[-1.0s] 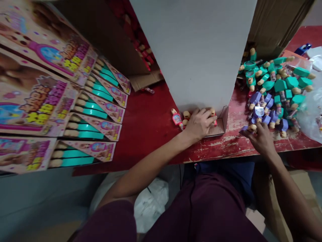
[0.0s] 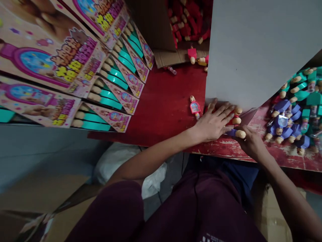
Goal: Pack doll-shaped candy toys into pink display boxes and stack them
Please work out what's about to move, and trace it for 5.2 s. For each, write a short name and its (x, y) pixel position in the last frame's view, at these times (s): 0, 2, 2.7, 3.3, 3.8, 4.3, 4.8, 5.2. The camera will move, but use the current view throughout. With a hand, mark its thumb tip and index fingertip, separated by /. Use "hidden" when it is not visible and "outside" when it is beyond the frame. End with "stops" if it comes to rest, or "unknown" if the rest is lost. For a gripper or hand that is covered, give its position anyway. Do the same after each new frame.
teal doll candy toy: hidden (301, 142) (277, 133) (246, 121) (245, 117) (244, 116) (242, 118) (245, 120)
left hand: (230, 128)/(237, 114) (263, 147)/(277, 125) (243, 129)/(247, 116) (236, 127)/(242, 119) stops
right hand: (235, 135)/(233, 132) outside/(317, 151) (276, 141)/(281, 134) (249, 125)/(246, 120) (248, 123)/(246, 117) (249, 121)/(247, 115) (247, 121)/(244, 117) (247, 118)/(242, 115)

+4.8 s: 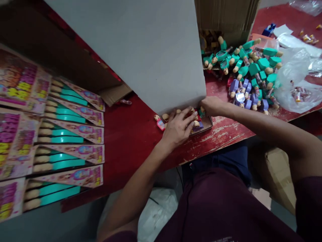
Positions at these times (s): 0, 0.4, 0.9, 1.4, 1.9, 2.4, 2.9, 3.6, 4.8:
teal doll candy toy: hidden hidden hidden (259, 86) (225, 121) (217, 117) (206, 116) (204, 112) (205, 112)
left hand: (194, 122)/(197, 114) (194, 122)/(197, 114) (195, 123)/(199, 112) (205, 124)/(208, 113) (231, 130)/(228, 128) (200, 123)/(198, 110) (199, 123)/(198, 111) (199, 124)/(200, 110) (226, 131)/(222, 113)
right hand: (206, 111)/(202, 109) (203, 109)/(199, 108) (256, 90)/(258, 88) (261, 96)/(254, 102) (237, 137)/(237, 127) (218, 121)/(218, 115) (208, 118)/(206, 115) (206, 116)/(207, 112) (279, 101)/(269, 106)

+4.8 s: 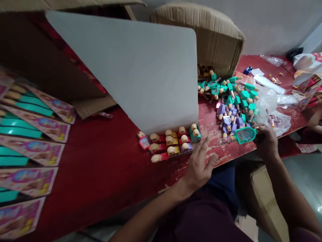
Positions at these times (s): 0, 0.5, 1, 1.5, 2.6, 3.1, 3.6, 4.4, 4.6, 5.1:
pink display box with tall lid: (167, 120) (167, 120) (167, 120) (167, 120) (167, 120) (170, 122) (169, 123) (176, 139) (177, 137) (185, 131)
teal doll candy toy: (246, 135) (217, 146) (203, 152) (196, 144) (196, 142) (196, 142) (196, 142) hidden hidden hidden
left hand: (214, 156)/(211, 138) (196, 167)/(196, 156) (179, 152)/(172, 138) (179, 152)/(175, 137) (152, 149)/(133, 134) (147, 131)/(154, 137) unknown
right hand: (257, 130)/(250, 133) (217, 152)/(222, 155) (208, 152)/(200, 150) (197, 146)/(198, 146) (196, 145)/(198, 142) (198, 145)/(199, 140) (217, 105)/(206, 89) (186, 145)/(183, 129) (185, 141)/(188, 127) (188, 140)/(192, 123)

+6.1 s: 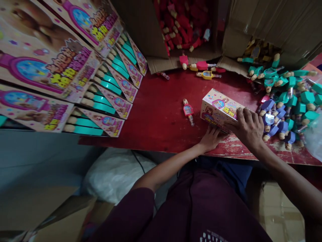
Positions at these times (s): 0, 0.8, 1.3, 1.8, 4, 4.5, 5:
pink display box with tall lid: (224, 113) (225, 115) (228, 113) (228, 113) (238, 142) (243, 129) hidden
left hand: (219, 140)/(229, 134) (217, 135)/(219, 130) (212, 120)/(203, 111) (212, 119)/(204, 111) (220, 147)/(220, 127) (207, 131)/(203, 104) unknown
right hand: (229, 124)/(238, 108) (231, 127)/(239, 111) (234, 124)/(239, 111) (230, 124)/(234, 108) (252, 151)/(260, 133) unknown

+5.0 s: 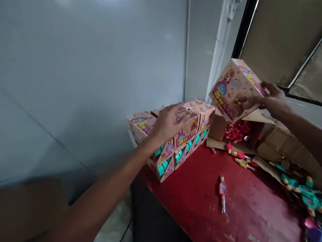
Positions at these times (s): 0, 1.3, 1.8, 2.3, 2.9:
pink display box with tall lid: (237, 91) (202, 93) stops
left hand: (190, 116)/(186, 105) (158, 136)/(160, 122) (181, 164)/(188, 150) outside outside
right hand: (250, 99)/(260, 84) (207, 88)/(211, 81) (218, 103)/(219, 99) outside outside

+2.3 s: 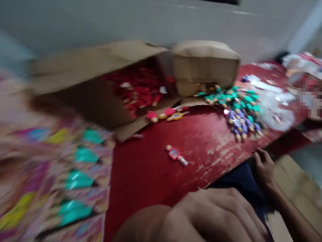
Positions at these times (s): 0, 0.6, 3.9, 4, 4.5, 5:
foldable pink box blank: hidden hidden hidden hidden outside (162, 215)
left hand: outside (202, 188)/(203, 182) unknown
right hand: (254, 153)/(254, 149) (235, 174)/(231, 169) outside outside outside/(149, 237) (232, 179)/(213, 162)

